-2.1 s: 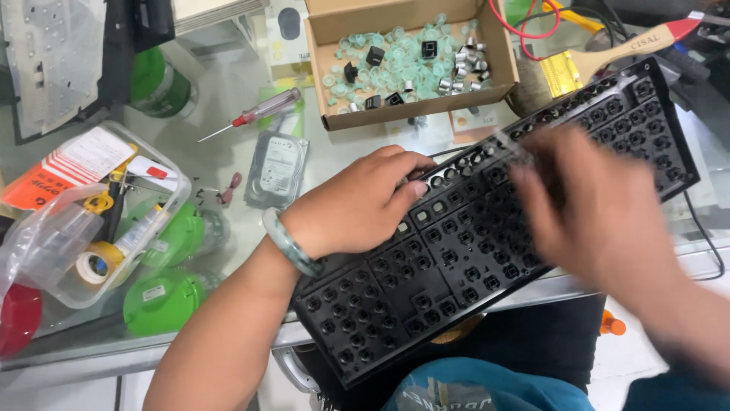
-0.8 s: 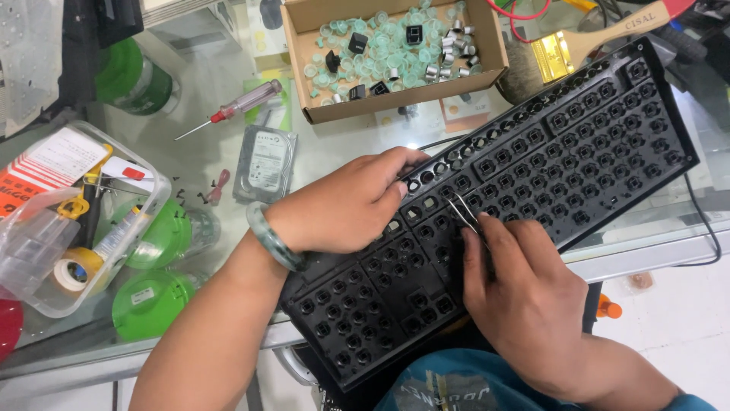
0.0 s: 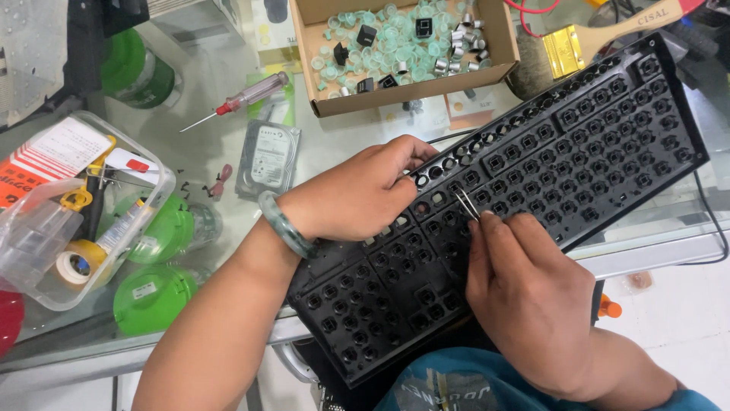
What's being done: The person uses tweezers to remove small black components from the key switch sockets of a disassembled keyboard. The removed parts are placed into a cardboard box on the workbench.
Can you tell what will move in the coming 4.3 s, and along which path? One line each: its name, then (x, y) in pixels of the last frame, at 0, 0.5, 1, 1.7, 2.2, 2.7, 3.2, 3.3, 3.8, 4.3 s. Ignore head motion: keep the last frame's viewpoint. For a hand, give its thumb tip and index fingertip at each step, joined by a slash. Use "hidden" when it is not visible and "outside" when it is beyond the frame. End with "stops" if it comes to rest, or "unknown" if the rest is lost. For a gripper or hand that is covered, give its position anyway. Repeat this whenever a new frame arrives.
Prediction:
black keyboard frame: (493, 210) (496, 211) (507, 221) (527, 216) (568, 202) (575, 192) (582, 192) (577, 188) (540, 189) (505, 201)
curved metal tweezers: (471, 210) (492, 210) (456, 118) (486, 111) (526, 94) (583, 59) (586, 60) (580, 56) (526, 45) (539, 186)
green circuit board with black cable: hidden hidden hidden (357, 229) (336, 200) (320, 177) (308, 160) (301, 164) (307, 138) (307, 138)
left hand: (415, 178)/(432, 154) (415, 174)/(432, 155) (430, 181)/(452, 155) (406, 142)/(426, 116) (465, 184)/(464, 165) (396, 153)/(377, 119) (326, 122)/(321, 109) (330, 119)/(322, 114) (465, 174)/(462, 142) (428, 178)/(430, 147)
right hand: (478, 221)/(482, 220) (500, 225)/(506, 216) (480, 128)/(488, 110) (518, 113)/(525, 103) (555, 101)/(565, 96) (605, 68)/(620, 59) (609, 68)/(620, 63) (599, 68)/(613, 61) (544, 64)/(557, 41) (544, 198)/(556, 191)

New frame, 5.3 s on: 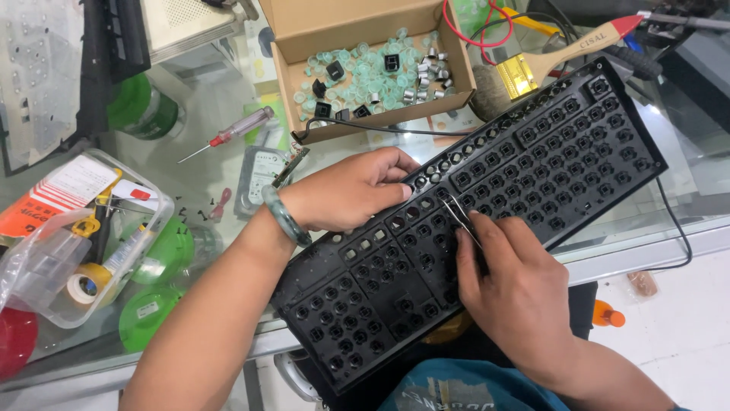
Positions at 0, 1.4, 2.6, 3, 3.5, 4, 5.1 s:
curved metal tweezers: (463, 220) (453, 213) (532, 164) (483, 142) (486, 147) (463, 146) (486, 207)
black square keycap: hidden hidden hidden hidden (410, 135) (329, 83) (329, 83)
left hand: (410, 190)/(420, 170) (411, 193)/(425, 179) (430, 186)/(434, 171) (420, 171)/(425, 180) (403, 136)/(416, 123) (412, 141)/(413, 115) (437, 184)/(445, 152)
right hand: (462, 233)/(472, 212) (462, 226)/(462, 225) (488, 184)/(510, 143) (509, 149)/(468, 136) (517, 149)/(472, 134) (489, 148)/(454, 130) (490, 212)/(494, 199)

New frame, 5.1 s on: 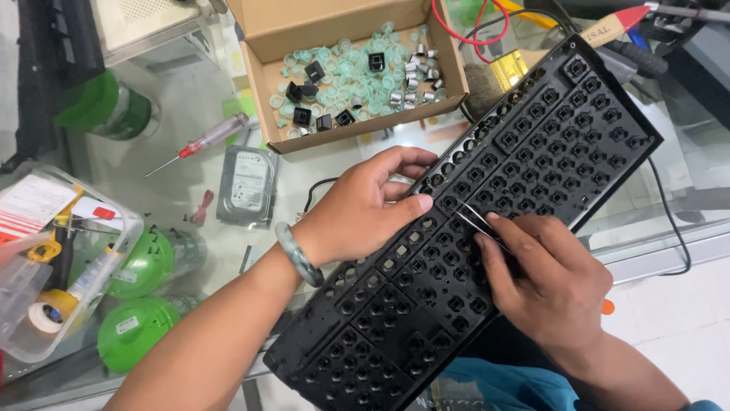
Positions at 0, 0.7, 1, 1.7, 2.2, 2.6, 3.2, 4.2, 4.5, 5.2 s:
black keyboard frame: (461, 237) (457, 236) (455, 238) (458, 250) (447, 252) (452, 254) (454, 251) (451, 252) (455, 246) (454, 242)
curved metal tweezers: (481, 225) (467, 224) (458, 223) (469, 167) (472, 177) (476, 175) (475, 176) (486, 206) (502, 226) (486, 231)
black square keycap: hidden hidden hidden hidden hidden (369, 102) (350, 82) (339, 57) stops
left hand: (428, 199)/(437, 163) (426, 199)/(436, 159) (427, 202)/(435, 168) (430, 207)/(441, 172) (413, 165)/(434, 165) (368, 126)/(356, 77) (357, 115)/(332, 58) (429, 210)/(441, 173) (433, 213)/(453, 181) (432, 217)/(454, 178)
right hand: (485, 230)/(490, 217) (469, 235)/(476, 222) (466, 234)/(470, 230) (488, 167)/(454, 134) (515, 160)/(458, 155) (494, 155)/(456, 140) (494, 157)/(457, 143) (502, 216)/(506, 210) (499, 243)/(515, 229) (491, 236)/(503, 235)

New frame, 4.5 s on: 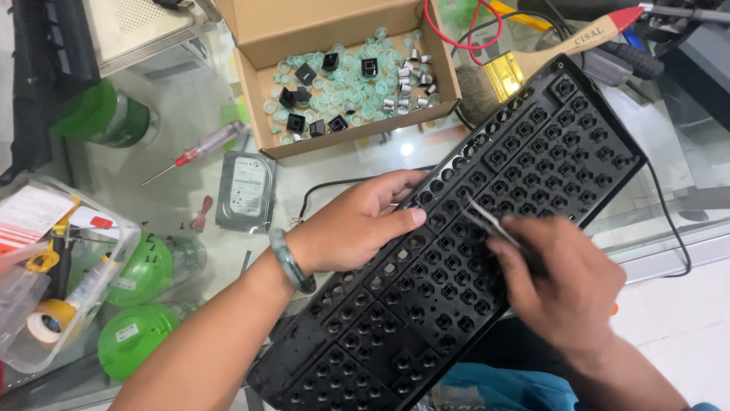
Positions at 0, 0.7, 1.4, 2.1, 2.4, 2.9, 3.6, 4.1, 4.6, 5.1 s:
black keyboard frame: (447, 245) (446, 242) (447, 244) (444, 248) (442, 248) (440, 253) (438, 257) (432, 257) (443, 244) (449, 245)
curved metal tweezers: (493, 225) (477, 230) (472, 228) (462, 224) (492, 233) (480, 264) (464, 265) (491, 262) (628, 52) (595, 63)
left hand: (425, 214)/(444, 181) (423, 217)/(445, 178) (423, 218)/(439, 175) (423, 220)/(444, 179) (422, 217)/(443, 182) (424, 210)/(435, 174) (401, 198)/(431, 180) (387, 193)/(413, 175) (395, 178)/(417, 169) (403, 171)/(426, 161)
right hand: (491, 241)/(506, 228) (482, 235)/(494, 234) (477, 240)/(485, 240) (469, 237)/(477, 240) (508, 242)/(513, 236) (492, 285)/(504, 265) (474, 279)/(487, 257) (496, 272)/(507, 255) (620, 70)/(594, 101) (598, 76)/(606, 116)

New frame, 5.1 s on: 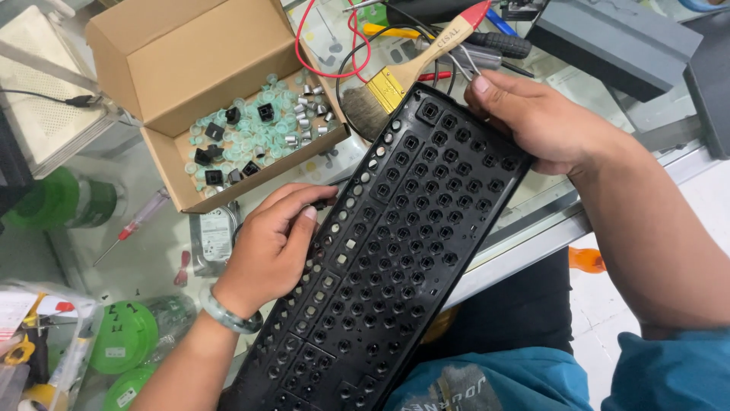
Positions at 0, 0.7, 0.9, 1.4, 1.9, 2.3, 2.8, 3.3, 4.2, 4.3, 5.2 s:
black keyboard frame: (371, 268) (377, 267) (377, 261) (383, 265) (383, 266) (383, 264) (374, 275) (355, 282) (368, 265) stops
curved metal tweezers: (468, 66) (474, 62) (475, 52) (474, 57) (477, 60) (485, 49) (490, 49) (453, 159) (389, 247) (389, 246) (381, 246)
black square keycap: (319, 204) (307, 190) (296, 179) (294, 176) (253, 157) (220, 142) stops
left hand: (312, 210)/(335, 193) (300, 201)/(310, 174) (283, 196)/(291, 166) (281, 197)/(286, 165) (239, 174)/(229, 152) (279, 208)/(282, 181) (347, 240)/(349, 194) (344, 237)/(349, 197) (341, 234)/(349, 197) stops
right hand: (475, 77)/(493, 113) (473, 79)/(450, 88) (476, 72)/(463, 82) (472, 69)/(487, 105) (475, 70)/(487, 104) (487, 64)/(489, 93) (488, 70)/(492, 94) (466, 180)/(482, 151) (400, 255)/(399, 242) (399, 255)/(400, 242) (391, 265)/(391, 247)

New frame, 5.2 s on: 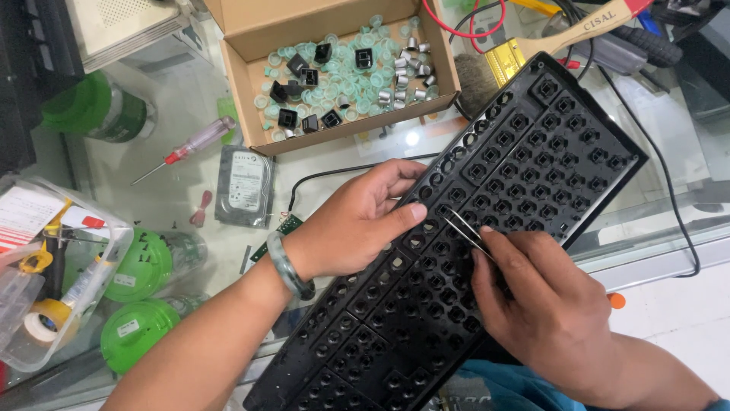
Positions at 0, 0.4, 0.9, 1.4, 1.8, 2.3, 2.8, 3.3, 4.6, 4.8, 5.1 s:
black keyboard frame: (441, 248) (439, 248) (438, 248) (438, 247) (440, 246) (439, 246) (441, 246) (437, 247) (446, 249) (442, 259) (442, 263)
curved metal tweezers: (469, 232) (464, 233) (464, 233) (466, 230) (473, 232) (469, 231) (472, 232) (464, 230) (490, 141) (443, 124) (481, 112)
left hand: (422, 208)/(437, 176) (422, 211)/(438, 181) (421, 210)/(435, 182) (420, 208)/(432, 184) (421, 211)/(433, 185) (421, 210)/(432, 183) (420, 210)/(434, 182) (420, 207)/(433, 182) (421, 198)/(438, 174) (418, 201)/(435, 175) (389, 168)/(386, 106)
right hand: (477, 256)/(482, 235) (472, 256)/(477, 239) (472, 255)/(475, 241) (481, 247)/(478, 235) (486, 250)/(483, 230) (480, 250)/(480, 231) (484, 250)/(482, 229) (477, 250)/(476, 233) (509, 154)/(523, 140) (462, 140)/(475, 121) (501, 123)/(508, 112)

